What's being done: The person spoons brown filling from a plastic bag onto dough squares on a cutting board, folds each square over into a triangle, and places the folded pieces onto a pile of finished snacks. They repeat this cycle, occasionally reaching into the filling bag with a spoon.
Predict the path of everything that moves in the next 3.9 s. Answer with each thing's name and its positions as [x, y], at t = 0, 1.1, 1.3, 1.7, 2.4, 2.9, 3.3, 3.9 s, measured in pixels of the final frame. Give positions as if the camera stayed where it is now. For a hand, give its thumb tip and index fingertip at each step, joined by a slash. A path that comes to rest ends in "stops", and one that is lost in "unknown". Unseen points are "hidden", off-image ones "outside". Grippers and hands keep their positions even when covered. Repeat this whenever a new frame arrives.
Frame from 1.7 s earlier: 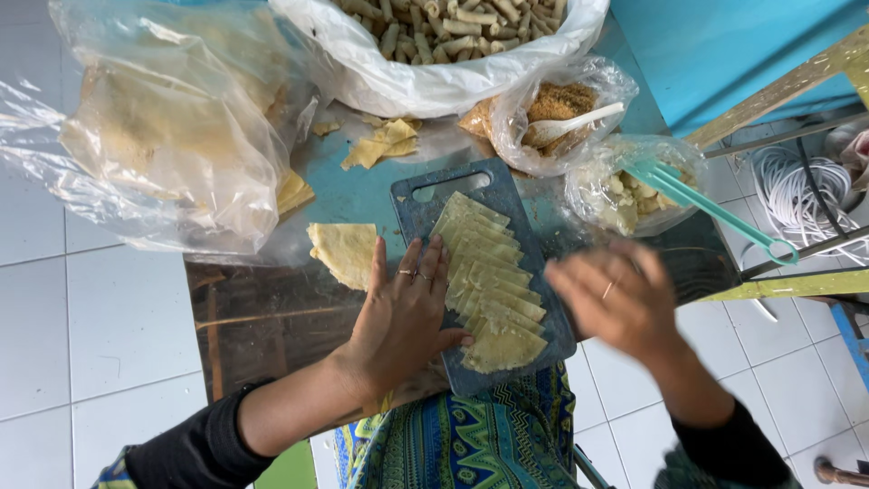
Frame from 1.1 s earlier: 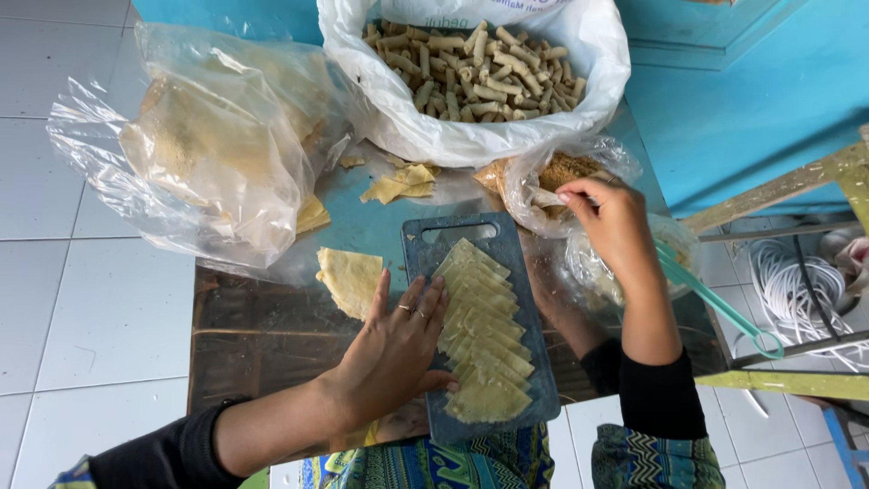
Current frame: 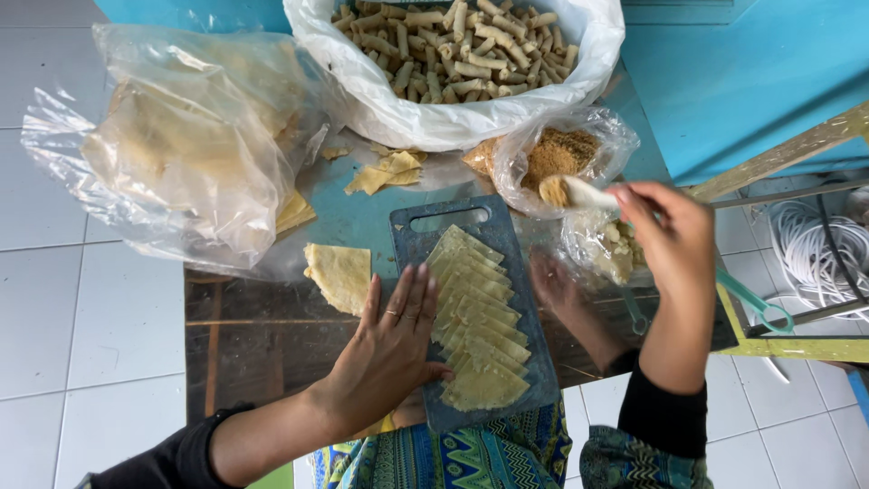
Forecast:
white plastic spoon: [584, 194] [526, 388] [526, 377] [527, 368] [566, 199] stops
thin yellow dough wrapper: [483, 384] [483, 384] [483, 384] [483, 384] [483, 384] [524, 375] [499, 374] [480, 371]
left hand: [456, 379]/[438, 283] [488, 384]/[482, 378] [479, 389]/[472, 381] [476, 398]/[477, 368] [480, 388]/[459, 373] [498, 393]/[481, 380] [487, 393]/[474, 377] [470, 388]/[464, 371]
right hand: [620, 200]/[617, 190] [552, 404]/[556, 397] [555, 391]/[558, 382] [554, 372]/[555, 365] [586, 273]/[592, 255] [523, 403]/[548, 377] [505, 394]/[515, 366] [486, 391]/[494, 374]

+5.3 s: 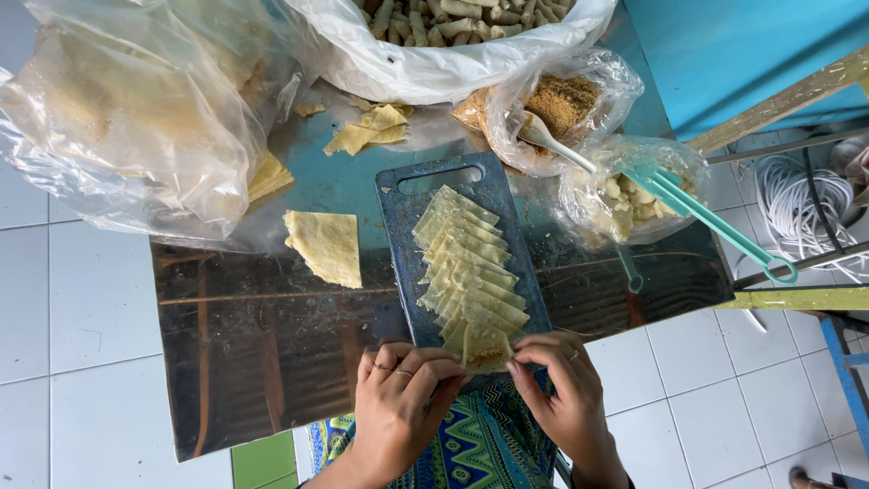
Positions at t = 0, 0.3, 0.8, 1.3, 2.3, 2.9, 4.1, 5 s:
thin yellow dough wrapper: [485, 352] [482, 357] [484, 352] [485, 346] [484, 345] [481, 326] stops
left hand: [463, 379]/[453, 368] [464, 387]/[459, 364] [468, 359]/[467, 354] [461, 356]/[467, 341] [466, 362]/[466, 345] [471, 331]/[462, 326] [449, 336]/[461, 311] [462, 347]/[447, 322]
right hand: [509, 363]/[521, 356] [506, 364]/[507, 352] [492, 371]/[494, 352] [506, 354]/[500, 335] [498, 362]/[498, 341] [502, 335]/[498, 321] [512, 329]/[496, 310] [507, 328]/[507, 313]

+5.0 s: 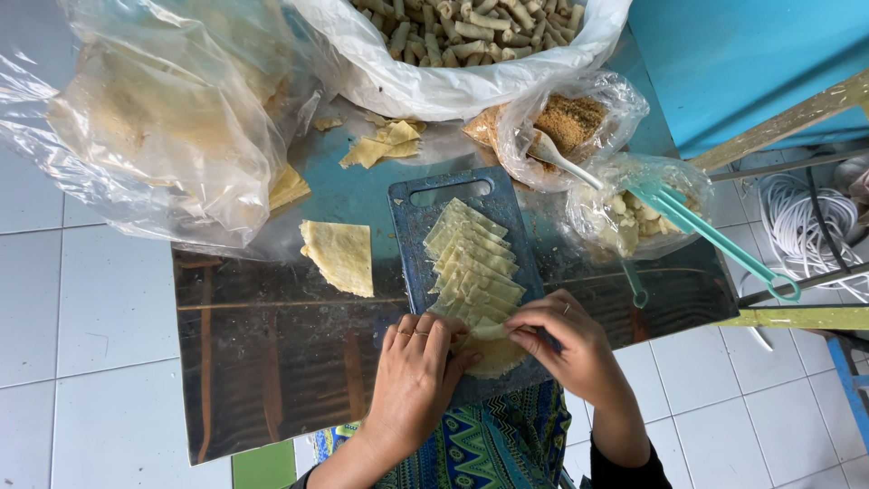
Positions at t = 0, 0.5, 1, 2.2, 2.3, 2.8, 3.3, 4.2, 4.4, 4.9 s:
white plastic spoon: [562, 163] [562, 163] [562, 163] [562, 163] [562, 163] [556, 142] [582, 142] [525, 348] [527, 362] [558, 317]
thin yellow dough wrapper: [489, 331] [499, 329] [537, 254] hidden hidden hidden hidden hidden hidden hidden
left hand: [472, 355]/[458, 331] [472, 357]/[451, 339] [462, 365]/[443, 344] [460, 366]/[449, 354] [462, 366]/[454, 355] [476, 356]/[465, 344] [483, 373]/[474, 348] [481, 371]/[466, 343] [477, 364]/[466, 343] [474, 369]/[467, 336]
right hand: [516, 339]/[516, 324] [514, 336]/[517, 317] [568, 249]/[556, 243] [572, 122]/[587, 117] [567, 159]/[586, 154] [583, 144]/[585, 139] [621, 143]/[614, 141] [567, 366]/[566, 357] [564, 384]/[563, 377] [600, 332]/[597, 327]

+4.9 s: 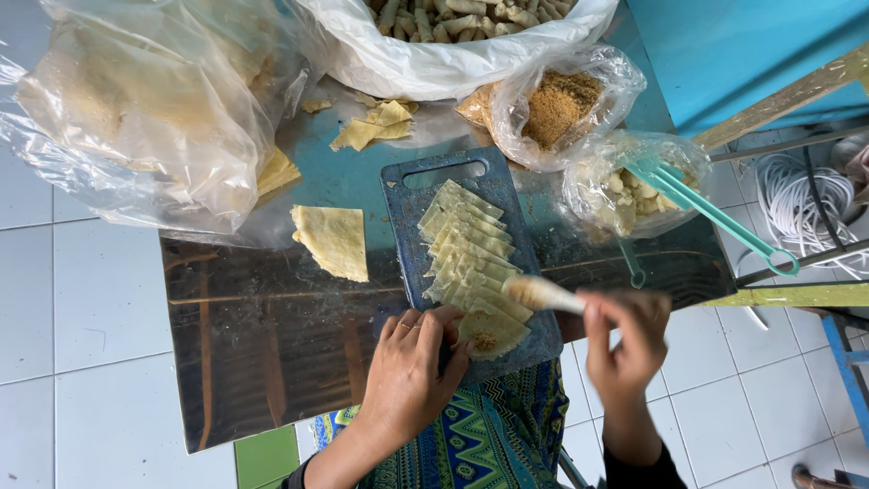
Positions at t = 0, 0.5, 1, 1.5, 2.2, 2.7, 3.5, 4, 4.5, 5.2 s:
white plastic spoon: [550, 295] [588, 117] [573, 112] stops
thin yellow dough wrapper: [492, 336] [495, 338] [489, 333] [485, 335] [479, 328] [478, 328] [482, 323] [478, 318] [477, 309] [472, 301]
left hand: [467, 345]/[459, 312] [470, 364]/[456, 327] [464, 352]/[473, 332] [470, 352]/[473, 338] [471, 348]/[464, 322] [473, 329]/[462, 315] [478, 318]/[459, 315] [472, 315]/[463, 307] [466, 318]/[466, 306] [459, 309]/[449, 295]
right hand: [591, 306]/[588, 302] [571, 173]/[592, 146] [515, 331]/[530, 324] [491, 366]/[502, 330] [497, 327]/[497, 309] [500, 330]/[499, 313] [504, 324]/[516, 303] [503, 316]/[509, 302] [501, 319]/[494, 297] [508, 314]/[487, 292]

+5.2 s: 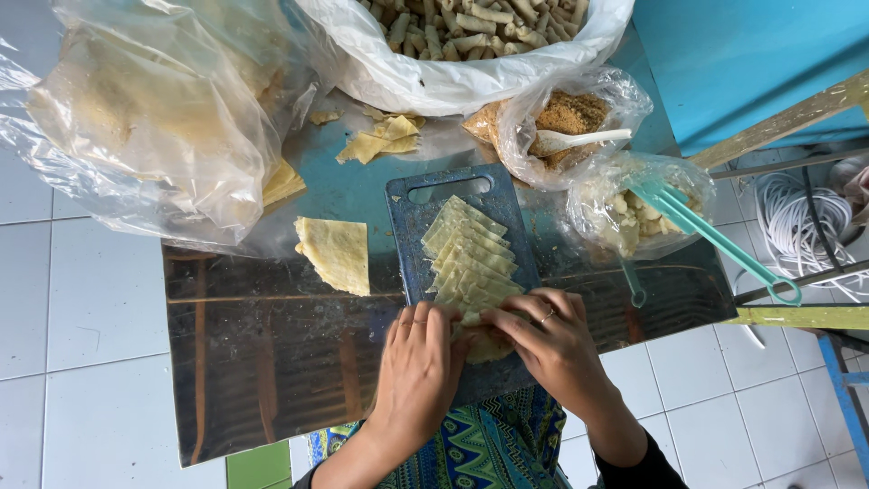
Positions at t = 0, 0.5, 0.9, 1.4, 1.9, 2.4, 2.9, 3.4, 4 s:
white plastic spoon: [577, 140] [577, 140] [577, 140] [577, 140] [562, 122] [572, 117] [561, 118] [608, 134] [528, 336]
thin yellow dough wrapper: [472, 319] [524, 315] [526, 233] hidden hidden hidden hidden hidden hidden
left hand: [461, 332]/[451, 318] [464, 336]/[446, 327] [470, 362]/[440, 351] [469, 340]/[444, 328] [474, 341]/[453, 331] [477, 341]/[457, 329] [477, 344]/[457, 329] [469, 342]/[450, 331] [482, 367]/[478, 350]
right hand: [510, 337]/[490, 314] [553, 322]/[537, 306] [544, 222]/[525, 220] [555, 123]/[568, 100] [572, 122]/[579, 123] [547, 119]/[565, 104] [565, 101]/[563, 107] [629, 112]/[624, 120] [563, 352]/[564, 342]

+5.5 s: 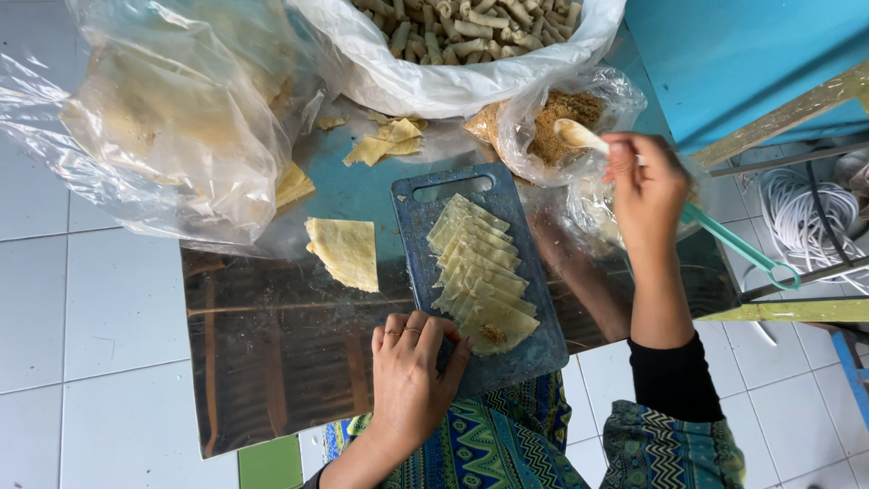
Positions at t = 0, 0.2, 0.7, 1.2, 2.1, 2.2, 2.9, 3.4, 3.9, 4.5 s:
white plastic spoon: [588, 139] [568, 157] stops
thin yellow dough wrapper: [500, 329] [500, 329] [500, 329] [500, 329] [489, 327] [487, 327] [480, 326] [495, 326] [488, 325] [489, 319]
left hand: [470, 340]/[452, 340] [471, 338]/[453, 338] [472, 338]/[455, 337] [470, 345]/[450, 334] [479, 359]/[475, 335] [479, 357]/[476, 334] [484, 340]/[471, 329] [470, 336]/[481, 320] [489, 335]/[480, 314] [479, 327]/[482, 312]
right hand: [614, 150]/[617, 136] [601, 204]/[615, 177] [530, 357]/[525, 333] [519, 327]/[534, 315] [503, 354]/[501, 333] [501, 359]/[496, 334] [508, 343]/[492, 320] [522, 326]/[506, 311] [513, 317]/[510, 304] [510, 312]/[511, 304]

